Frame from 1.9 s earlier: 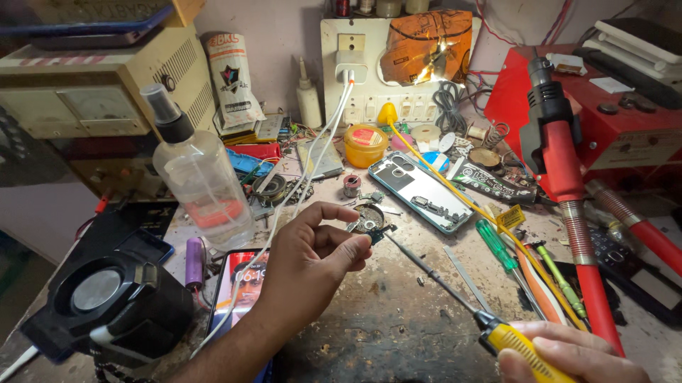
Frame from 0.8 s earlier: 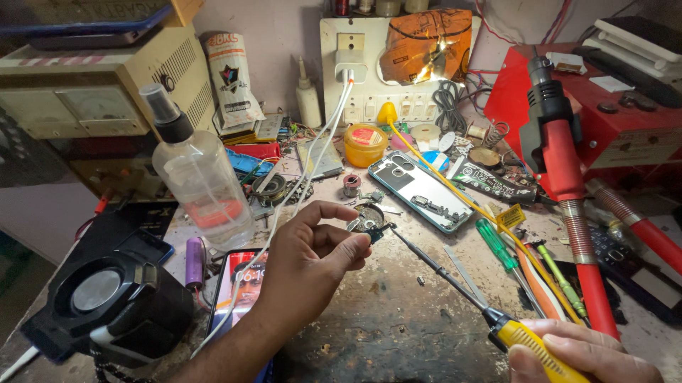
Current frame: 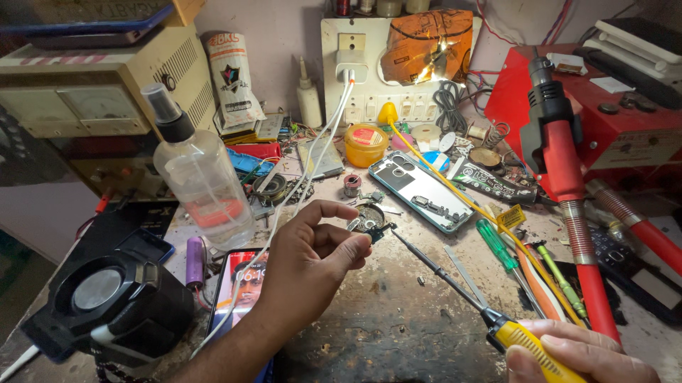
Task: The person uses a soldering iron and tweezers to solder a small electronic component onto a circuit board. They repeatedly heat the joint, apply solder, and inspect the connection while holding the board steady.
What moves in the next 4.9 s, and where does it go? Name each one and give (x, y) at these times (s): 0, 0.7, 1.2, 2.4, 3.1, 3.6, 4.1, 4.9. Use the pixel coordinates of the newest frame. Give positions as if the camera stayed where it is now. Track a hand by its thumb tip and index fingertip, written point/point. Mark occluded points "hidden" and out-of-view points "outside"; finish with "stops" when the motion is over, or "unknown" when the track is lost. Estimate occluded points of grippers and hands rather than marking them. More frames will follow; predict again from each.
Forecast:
yellow-handled soldering iron: (509, 334) (508, 343) (504, 340) (600, 320) (573, 99) (518, 135) stops
small blue-green circuit board: (377, 234) (377, 233) (379, 234) (382, 237) (383, 234) (388, 226) (398, 236) (395, 245)
left hand: (362, 241)/(355, 220) (364, 240)/(355, 218) (364, 239)/(356, 218) (369, 235)/(373, 233) (371, 234)/(378, 225) (376, 231)/(381, 220) (382, 244)/(389, 230) (382, 247)/(387, 234)
right hand: (520, 339)/(545, 328) (524, 340)/(545, 332) (525, 335)/(543, 328) (592, 306)/(595, 301) (548, 104)/(576, 99) (474, 183)/(518, 156) (410, 248)/(408, 240) (413, 244)/(409, 252)

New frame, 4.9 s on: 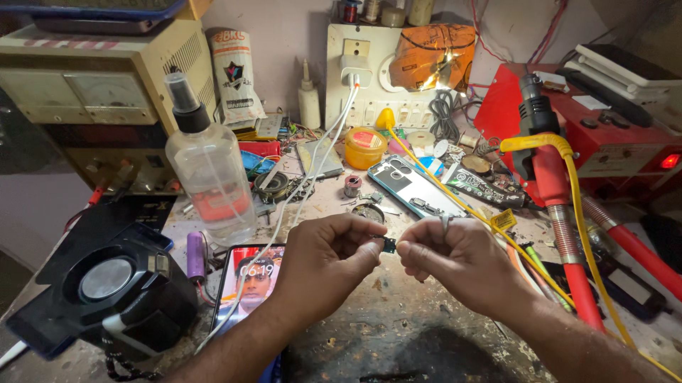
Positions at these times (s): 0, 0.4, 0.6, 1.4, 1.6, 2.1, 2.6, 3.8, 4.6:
small blue-green circuit board: (389, 246) (384, 242) (376, 240) (376, 233) (385, 238) (390, 248) (387, 238) (410, 270) (412, 269)
left hand: (377, 247)/(382, 235) (369, 239)/(376, 228) (364, 235)/(373, 228) (366, 235)/(365, 229) (375, 246)/(380, 229) (382, 255)/(383, 243) (384, 245)/(383, 237) (397, 270)/(404, 270) (402, 275)/(404, 272)
right hand: (407, 245)/(401, 253) (437, 206)/(435, 226) (433, 195)/(439, 228) (399, 231)/(404, 218) (399, 238)/(410, 224) (405, 239)/(410, 221) (413, 250)/(410, 212) (424, 289)/(411, 249) (427, 295)/(412, 245)

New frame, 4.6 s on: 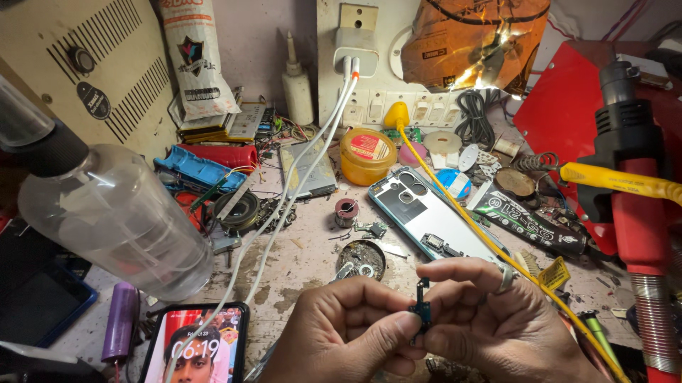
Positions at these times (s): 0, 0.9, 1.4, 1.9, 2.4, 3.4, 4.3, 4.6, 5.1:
yellow-handled soldering iron: (573, 172) (573, 172) (556, 159) outside outside (651, 374) (618, 358) (613, 358) (601, 358)
small blue-green circuit board: (421, 310) (386, 264) (384, 261) (389, 270) (383, 269) (396, 290) stops
left hand: (408, 321)/(411, 312) (383, 274)/(378, 271) (382, 277)/(376, 274) (382, 286)/(382, 285) (376, 289)/(374, 274) (388, 304)/(387, 301) stops
right hand: (438, 345)/(422, 277) (518, 205)/(569, 185) (523, 167)/(550, 147) (681, 202)/(662, 218) outside/(662, 294) (646, 324)/(627, 325) (631, 331)/(615, 329) (628, 333)/(613, 329) (625, 335)/(610, 328)

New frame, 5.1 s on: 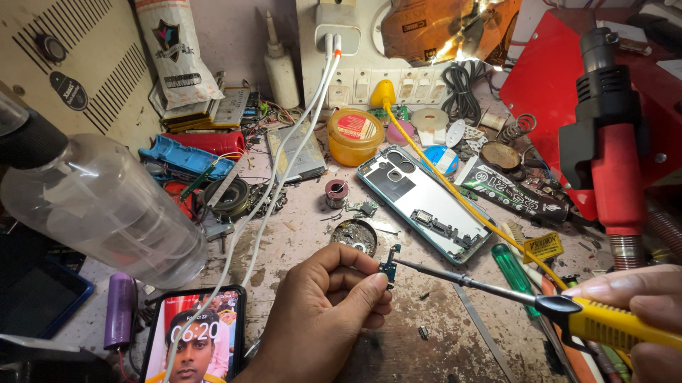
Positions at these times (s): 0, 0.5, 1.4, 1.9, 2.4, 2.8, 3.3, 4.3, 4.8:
yellow-handled soldering iron: (585, 318) (585, 318) (583, 311) (573, 318) (581, 316) (585, 315) (586, 316) (450, 244) (504, 225)
small blue-green circuit board: (389, 269) (390, 270) (389, 271) (388, 272) (390, 271) (390, 271) (390, 271) (341, 222) (349, 231)
left hand: (381, 278)/(377, 277) (382, 280)/(378, 278) (379, 281)/(378, 279) (379, 283)/(376, 278) (380, 282)/(378, 276) (381, 282)/(378, 277) (382, 282)/(379, 275) (332, 229)/(331, 227) (343, 239)/(338, 238)
right hand: (608, 297)/(595, 291) (609, 298)/(596, 290) (607, 300)/(595, 289) (607, 304)/(596, 290) (624, 314)/(615, 288) (612, 303)/(615, 272) (595, 298)/(607, 264) (463, 264)/(475, 229) (532, 252)/(553, 224)

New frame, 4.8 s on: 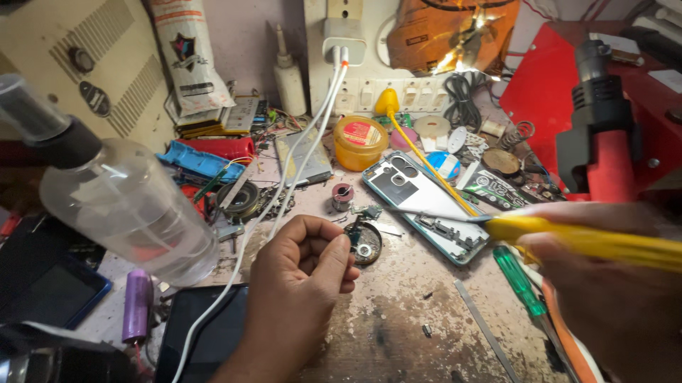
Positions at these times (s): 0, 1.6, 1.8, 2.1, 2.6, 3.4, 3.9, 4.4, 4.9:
yellow-handled soldering iron: (505, 229) (562, 293) (561, 293) (560, 293) (560, 292) (557, 295) (557, 292) (561, 290) (559, 297)
small blue-green circuit board: (354, 234) (371, 248) stops
left hand: (347, 241)/(343, 241) (361, 253)/(362, 257) stops
right hand: (533, 256)/(553, 228) (597, 278)/(571, 276) (593, 298)/(572, 280) (598, 290)/(576, 276) (591, 290)/(572, 277) (589, 285)/(571, 275) (589, 283)/(572, 274) (589, 281)/(573, 273) (590, 277)/(574, 273)

